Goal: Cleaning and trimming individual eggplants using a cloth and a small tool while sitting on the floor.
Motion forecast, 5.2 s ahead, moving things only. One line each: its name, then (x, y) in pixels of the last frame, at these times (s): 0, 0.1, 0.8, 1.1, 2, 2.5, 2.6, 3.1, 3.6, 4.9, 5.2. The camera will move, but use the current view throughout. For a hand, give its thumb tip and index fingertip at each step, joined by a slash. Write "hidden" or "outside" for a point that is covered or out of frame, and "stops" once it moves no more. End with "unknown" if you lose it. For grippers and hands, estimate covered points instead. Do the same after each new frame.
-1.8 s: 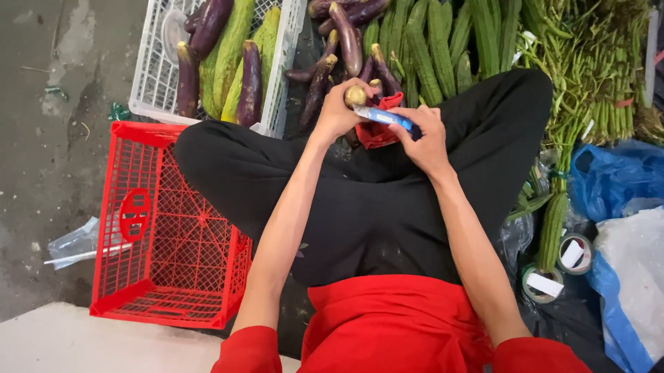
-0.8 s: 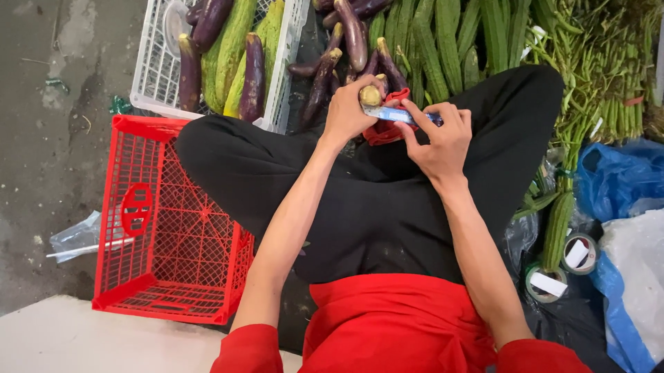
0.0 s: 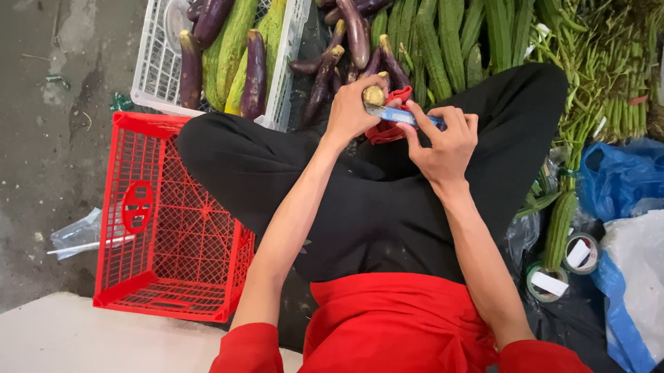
blue utility knife: (405, 117) (405, 117) (403, 114) (411, 112) (408, 115) (419, 110) (418, 109) (409, 118) (424, 106) (464, 111) (542, 68)
left hand: (377, 115)/(389, 91) (378, 116)/(390, 91) (384, 112)/(391, 92) (383, 109)/(389, 93) (390, 115)/(394, 101) (392, 115)/(392, 98) (393, 115)/(393, 98) (391, 115)/(393, 102) (392, 115)/(386, 97) (408, 117)/(402, 104) (399, 119)/(395, 109)
right hand: (401, 118)/(409, 101) (401, 118)/(409, 101) (396, 116)/(407, 100) (405, 115)/(417, 99) (400, 117)/(410, 101) (411, 112)/(421, 96) (408, 112)/(420, 95) (402, 120)/(410, 103) (416, 110)/(427, 94) (449, 92)/(460, 94) (538, 28)/outside

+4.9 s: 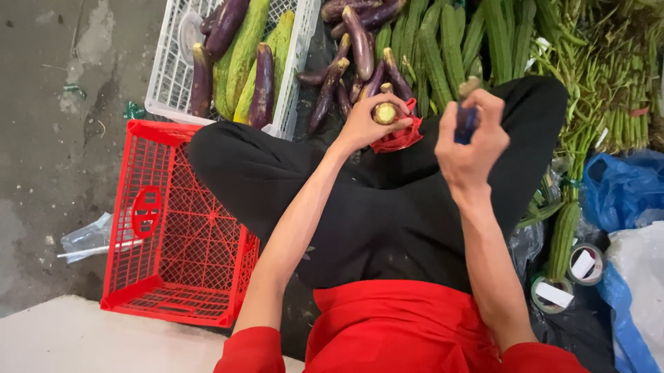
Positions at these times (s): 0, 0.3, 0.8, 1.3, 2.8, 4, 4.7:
blue utility knife: (466, 119) (540, 78) (456, 106) (444, 105) (481, 79) (452, 94) (452, 94)
red cloth: (398, 135) (398, 135) (398, 135) (398, 135) (398, 135) (378, 123) (397, 130)
left hand: (411, 124)/(406, 112) (403, 126)/(399, 117) (406, 131)/(401, 117) (406, 129)/(402, 115) (399, 128)/(392, 114) (384, 117)/(379, 118) (385, 137)/(386, 121)
right hand: (451, 101)/(462, 102) (536, 40)/outside (450, 108)/(475, 61) (446, 101)/(448, 84) (430, 101)/(425, 73) (360, 139)/(368, 117) (368, 133)/(387, 121)

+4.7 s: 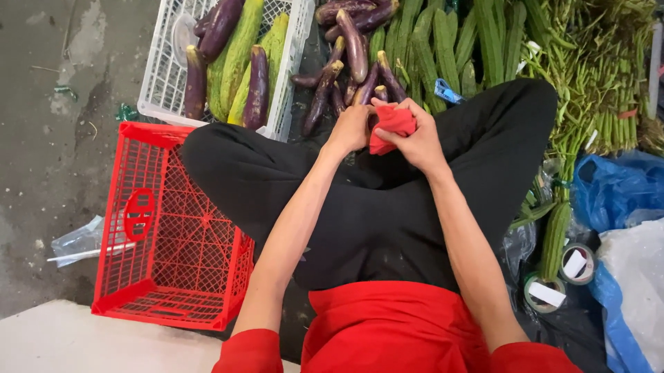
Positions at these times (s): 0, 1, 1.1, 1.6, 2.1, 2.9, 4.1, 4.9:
purple eggplant: (372, 121) (378, 122) (378, 123) (378, 127) (373, 124) (363, 118) (367, 114) (364, 102)
red cloth: (392, 126) (420, 106) (387, 126) (403, 121) (381, 123) (378, 122) (388, 131) (401, 117)
left hand: (380, 134)/(381, 119) (388, 149)/(394, 100) (380, 139)/(381, 116) (384, 152)/(383, 118) (373, 134)/(372, 113) (367, 145)/(368, 86) (369, 85)/(352, 119) (336, 74)/(346, 82)
right hand: (363, 130)/(382, 118) (460, 106)/(434, 88) (369, 140)/(381, 112) (390, 117)/(391, 107) (381, 123)/(382, 100) (380, 119)/(375, 99) (360, 153)/(376, 110) (381, 133)/(395, 107)

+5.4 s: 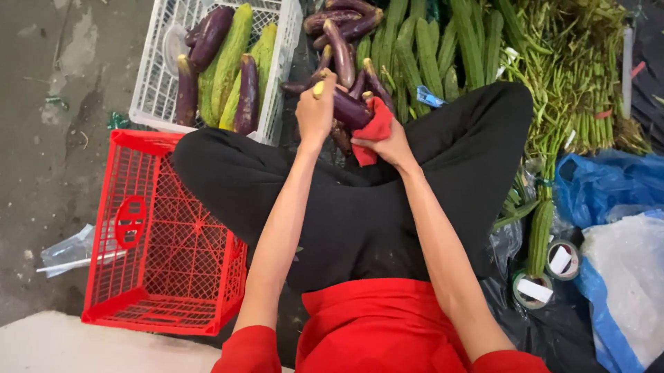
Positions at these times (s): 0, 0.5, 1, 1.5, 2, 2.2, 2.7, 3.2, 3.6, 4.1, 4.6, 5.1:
purple eggplant: (349, 109) (358, 128) (350, 140) (347, 133) (340, 135) (339, 138) (330, 144) (316, 118) (338, 130) (341, 152) (335, 142) (320, 141)
red cloth: (373, 128) (383, 149) (378, 157) (424, 141) (370, 148) (369, 153) (356, 158) (344, 116) (361, 134) (371, 172) (368, 158) (351, 166)
left hand: (337, 75)/(345, 88) (354, 98)/(374, 93) (340, 105)/(358, 77) (330, 97)/(343, 73) (322, 104)/(332, 73) (324, 109)/(336, 74) (304, 119)/(315, 79) (289, 94)/(287, 92) (319, 104)/(324, 98) (292, 98)/(320, 132) (249, 96)/(309, 115) (231, 89)/(298, 117)
right hand: (348, 144)/(366, 104) (386, 127)/(380, 139) (363, 165)/(355, 149) (459, 114)/(425, 101) (344, 163)/(365, 123) (344, 177)/(364, 120) (344, 189)/(350, 164) (340, 141)/(348, 90) (351, 158)/(353, 121) (361, 192)/(349, 174) (360, 187)/(346, 138) (339, 193)/(329, 156)

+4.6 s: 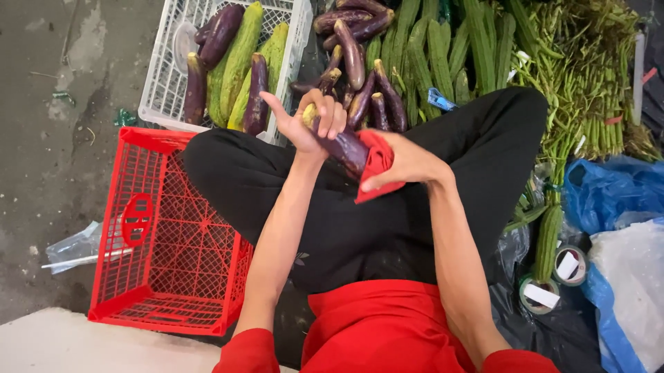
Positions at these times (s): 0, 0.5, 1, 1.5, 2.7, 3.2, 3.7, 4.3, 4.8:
purple eggplant: (344, 147) (329, 145) (359, 127) (341, 129) (358, 132) (396, 129) (398, 125) (397, 128) (376, 123)
red cloth: (377, 164) (359, 171) (377, 135) (362, 139) (392, 138) (415, 135) (419, 130) (413, 130) (395, 139)
left hand: (258, 98)/(319, 119) (241, 91)/(309, 121) (338, 79)/(367, 96) (307, 92)/(324, 105) (325, 100)/(348, 123) (408, 124)/(413, 119) (390, 116)/(398, 108) (381, 110)/(405, 109) (361, 87)/(385, 96)
right hand: (368, 193)/(354, 143) (346, 198)/(337, 160) (351, 146)/(373, 119) (341, 144)/(367, 113) (412, 131)/(368, 121) (439, 112)/(410, 116) (425, 107)/(416, 111) (420, 107)/(402, 116) (402, 113)/(381, 125)

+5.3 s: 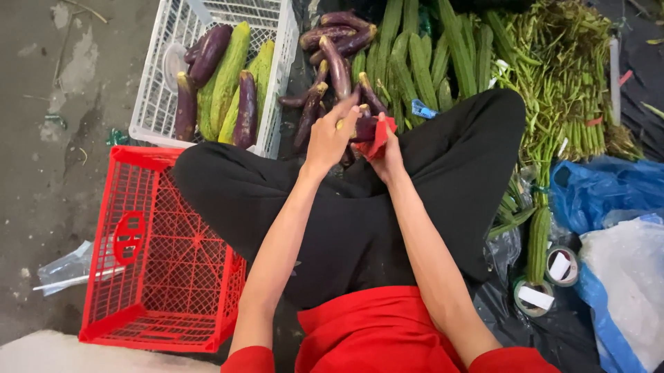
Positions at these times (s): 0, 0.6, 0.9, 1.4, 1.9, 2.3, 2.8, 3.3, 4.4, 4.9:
purple eggplant: (363, 127) (376, 127) (373, 132) (379, 134) (383, 141) (418, 139) (424, 126) (366, 144) (342, 117) (379, 126)
red cloth: (379, 137) (391, 136) (386, 136) (402, 130) (402, 127) (439, 121) (438, 99) (382, 109) (379, 135) (386, 124)
left hand: (359, 110)/(358, 100) (382, 117)/(349, 66) (398, 159)/(388, 113) (388, 157)/(386, 115) (399, 163)/(403, 123) (456, 122)/(437, 114) (448, 110)/(436, 99) (381, 135)/(365, 128) (309, 123)/(316, 130) (363, 102)/(374, 85)
right hand: (385, 113)/(370, 122) (414, 114)/(383, 118) (397, 116)/(373, 125) (407, 116)/(388, 117) (415, 115)/(397, 106) (454, 100)/(444, 87) (447, 91)/(431, 85) (379, 93)/(377, 88) (380, 113)/(398, 83) (366, 113)/(404, 109)

